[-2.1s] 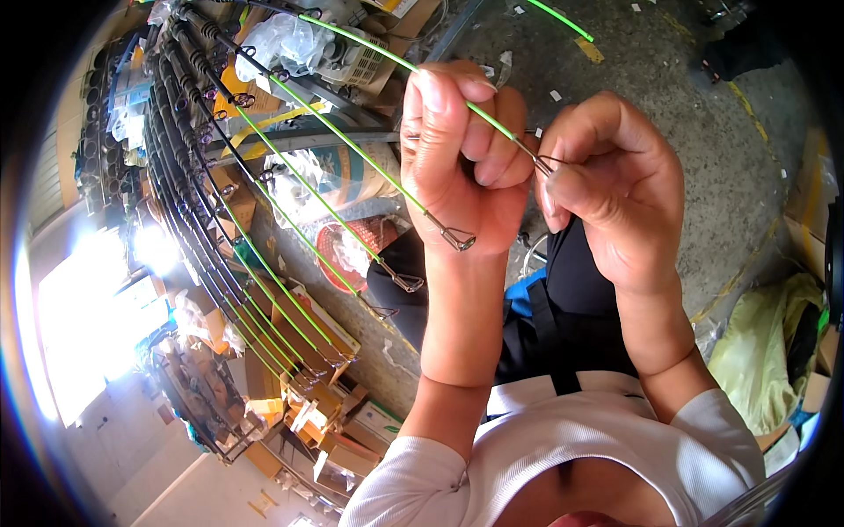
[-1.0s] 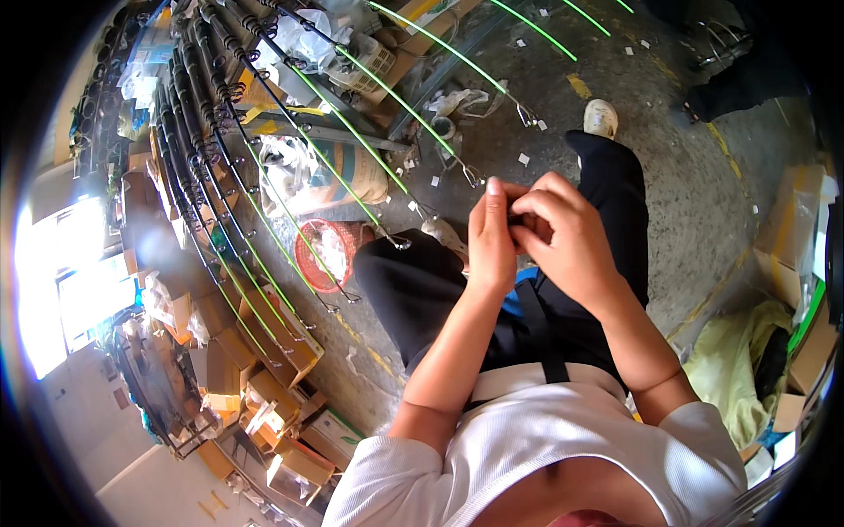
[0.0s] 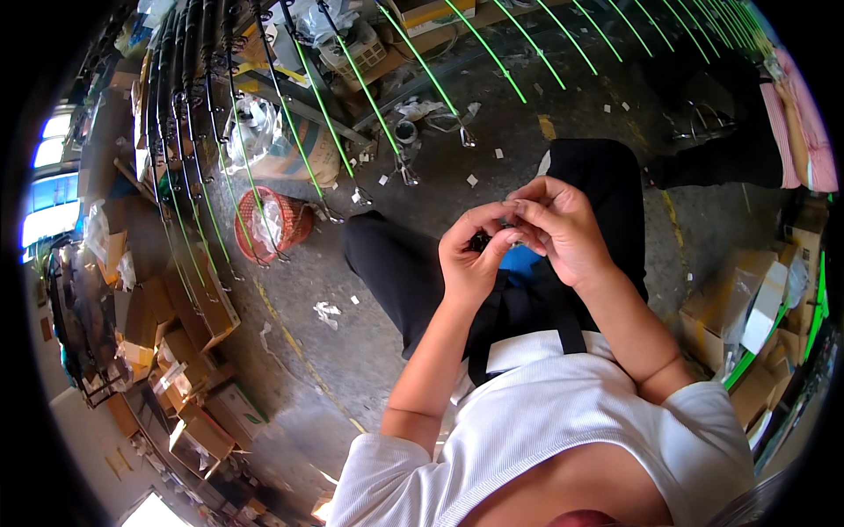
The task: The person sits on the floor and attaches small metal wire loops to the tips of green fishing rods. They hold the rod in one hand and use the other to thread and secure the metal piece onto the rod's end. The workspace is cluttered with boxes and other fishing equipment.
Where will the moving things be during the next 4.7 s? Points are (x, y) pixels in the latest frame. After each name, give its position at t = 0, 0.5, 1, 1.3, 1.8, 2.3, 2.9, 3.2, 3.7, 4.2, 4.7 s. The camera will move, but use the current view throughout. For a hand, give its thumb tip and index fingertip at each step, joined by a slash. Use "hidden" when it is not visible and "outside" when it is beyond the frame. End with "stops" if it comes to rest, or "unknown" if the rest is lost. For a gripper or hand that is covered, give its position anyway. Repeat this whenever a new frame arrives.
green-tipped fishing rod: (488, 49) (488, 49) (494, 50) (502, 55) (506, 60) (496, 60) (483, 61) stops
metal wire loop tip guide: (510, 219) (531, 219) (545, 140) (540, 129) (545, 128) (529, 120) (524, 122) (516, 117) stops
bunch of small dark metal tip guides: (483, 240) (494, 224) hidden hidden hidden hidden (501, 151) (517, 176) (529, 194) (532, 199) (524, 201)
left hand: (515, 230)/(509, 211) (520, 202)/(516, 208) (447, 60)/(496, 67) (467, 54)/(499, 61) (472, 59)/(504, 67) (489, 74)/(507, 91) (462, 102)/(523, 109) (488, 128)/(541, 140) (516, 141)/(550, 168) (529, 152)/(551, 170) (516, 150)/(537, 173)
right hand: (519, 202)/(518, 199) (526, 228)/(530, 219) (527, 161)/(534, 163) (519, 165)/(527, 157) (523, 161)/(534, 156) (513, 145)/(521, 152) (521, 169)/(531, 138) (522, 190)/(522, 161) (535, 200)/(542, 184) (546, 205)/(550, 190) (544, 199)/(544, 186)

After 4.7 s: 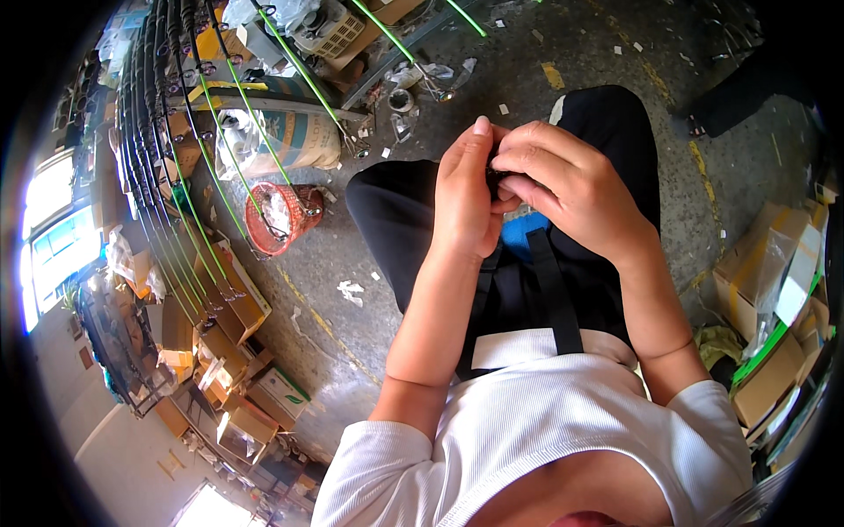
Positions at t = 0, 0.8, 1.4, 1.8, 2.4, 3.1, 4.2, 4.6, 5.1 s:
green-tipped fishing rod: (467, 17) (467, 17) (428, 10) (431, 4) (434, 4) outside outside stops
metal wire loop tip guide: hidden (524, 148) (528, 126) (503, 99) (508, 103) (509, 83) (472, 64) stops
bunch of small dark metal tip guides: (496, 182) (499, 177) hidden hidden hidden hidden (507, 110) (516, 111) (508, 108)
left hand: (477, 119)/(508, 144) (485, 121)/(514, 141) (459, 62)/(490, 61) outside outside outside/(465, 18) (471, 72)/(490, 66) (479, 73)/(503, 74) (478, 76)/(493, 70)
right hand: (519, 178)/(512, 164) (542, 147)/(543, 139) (522, 140)/(529, 147) (487, 119)/(517, 112) (491, 120)/(520, 116) (501, 96)/(526, 113) (534, 140)/(542, 116) (539, 144)/(537, 118) (532, 136)/(539, 120)

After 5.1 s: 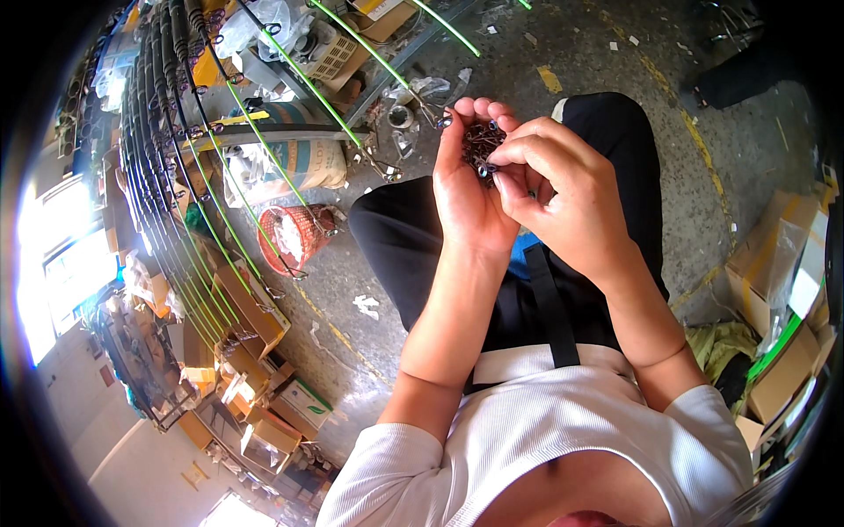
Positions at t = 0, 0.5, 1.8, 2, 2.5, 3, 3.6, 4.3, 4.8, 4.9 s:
green-tipped fishing rod: (448, 26) (448, 26) (448, 26) (448, 26) (448, 26) (420, 9) (425, 11) (418, 13) (402, 4) (402, 4)
metal wire loop tip guide: (485, 169) (487, 172) (506, 191) (520, 170) (519, 150) (506, 102) (502, 99) (477, 82) stops
bunch of small dark metal tip guides: (483, 146) (489, 144) (478, 169) (478, 169) (471, 162) (462, 132) (447, 84) (451, 90) (488, 113) (496, 111)
left hand: (451, 115)/(464, 109) (458, 116)/(476, 111) (437, 120)/(463, 129) (442, 123)/(480, 131) (498, 133)/(512, 150) (384, 18)/(432, 5) (387, 15)/(429, 8) (402, 32)/(445, 34) (454, 74)/(481, 75) (459, 75)/(485, 76)
right hand: (506, 176)/(511, 161) (508, 184)/(504, 171) (528, 188)/(525, 183) (547, 162)/(538, 164) (521, 164)/(530, 179) (497, 130)/(507, 122) (491, 127)/(502, 114) (522, 84)/(518, 76) (520, 151)/(511, 126) (529, 149)/(522, 130)

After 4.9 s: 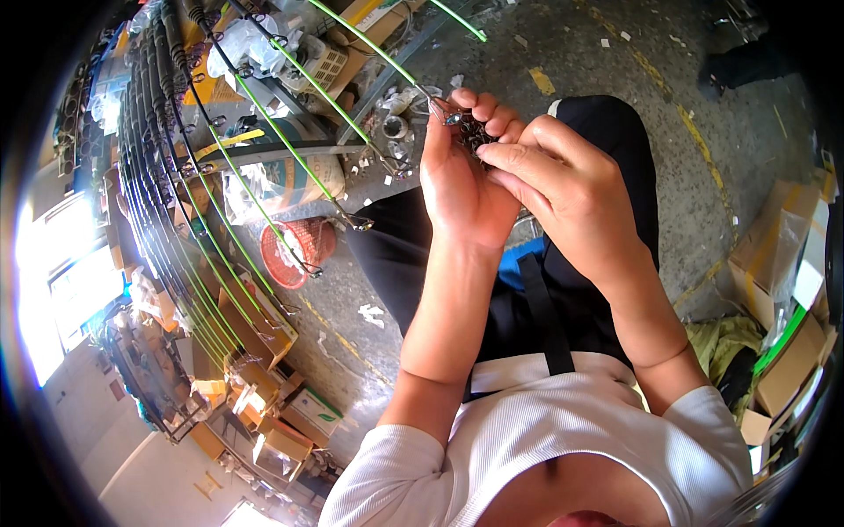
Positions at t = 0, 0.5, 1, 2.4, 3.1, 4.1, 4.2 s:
green-tipped fishing rod: (459, 18) (459, 18) (459, 18) (421, 8) (427, 10) (407, 13) (407, 13)
metal wire loop tip guide: hidden (504, 169) (499, 137) (515, 99) (515, 83) (477, 80) (477, 80)
bunch of small dark metal tip guides: (475, 137) (479, 143) (478, 118) (461, 74) (467, 80) (502, 118) (504, 124)
left hand: (436, 102)/(461, 102) (443, 103)/(454, 96) (449, 68)/(462, 66) (384, 9)/outside (420, 12)/(456, 15) (464, 78)/(503, 83) (468, 79)/(502, 83)
right hand: (509, 173)/(501, 156) (518, 175)/(519, 156) (513, 143)/(508, 131) (508, 113)/(536, 94) (518, 93)/(534, 87) (527, 155)/(533, 139) (531, 155)/(540, 141)

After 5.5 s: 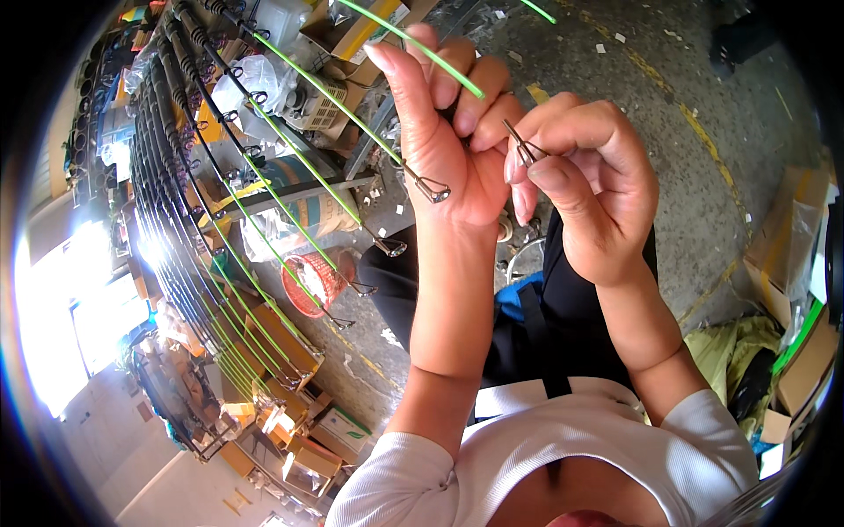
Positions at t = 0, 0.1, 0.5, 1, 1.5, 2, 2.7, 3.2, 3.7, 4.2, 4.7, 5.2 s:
green-tipped fishing rod: (413, 42) (408, 42) (404, 45) (398, 52) (400, 52) (406, 45) (385, 34) stops
green-tipped fishing rod: (538, 11) (538, 11) (538, 11) (538, 11) (538, 11) (538, 11) (538, 11) (538, 11) (538, 11) (538, 11) (538, 11) outside
metal wire loop tip guide: (524, 148) (521, 129) (511, 131) (504, 137) (509, 142) (500, 122) (489, 121) stops
metal wire loop tip guide: hidden hidden hidden hidden hidden hidden hidden hidden (507, 196) (595, 174) (629, 139) (580, 88)
bunch of small dark metal tip guides: hidden hidden hidden (449, 134) (455, 135) (461, 138) (484, 221) (504, 216) (521, 211) hidden hidden hidden
left hand: (366, 59)/(419, 46) (361, 48)/(409, 33) (367, 53)/(414, 40) (370, 56)/(407, 47) (371, 61)/(402, 46) (399, 64)/(434, 65) (424, 176)/(508, 163) (490, 171)/(541, 176) (476, 164)/(517, 164) (570, 172)/(591, 174) (530, 89)/(570, 93) (435, 2)/outside
right hand: (527, 172)/(532, 152) (528, 158)/(533, 140) (515, 159)/(521, 144) (514, 161)/(519, 152) (519, 167)/(524, 153) (515, 141)/(521, 134) (494, 235)/(487, 213) (525, 220)/(525, 209) (516, 198)/(518, 186) (603, 187)/(598, 154) (633, 163)/(632, 161) (583, 110)/(591, 98)

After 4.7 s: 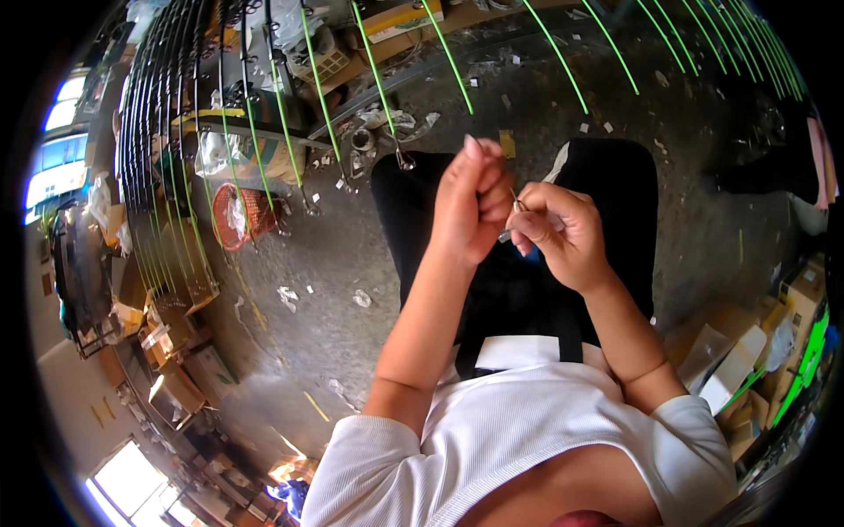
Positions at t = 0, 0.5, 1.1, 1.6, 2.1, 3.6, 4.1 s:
green-tipped fishing rod: (448, 55) (455, 56) (449, 64) (449, 67) (448, 69) (456, 76) (447, 66)
metal wire loop tip guide: (518, 204) (486, 156) (480, 162) (478, 164) (478, 168) (489, 171) (474, 138)
left hand: (466, 141)/(496, 155) (430, 57)/(462, 54) (426, 67)/(456, 64) (430, 67)/(453, 65) (428, 69)/(451, 66) (438, 77)/(458, 69) (431, 82)/(467, 77)
right hand: (510, 221)/(515, 220) (475, 171)/(493, 165) (462, 182)/(485, 174) (459, 180)/(486, 174) (455, 192)/(484, 175) (475, 177)/(499, 178) (496, 148)/(501, 137)

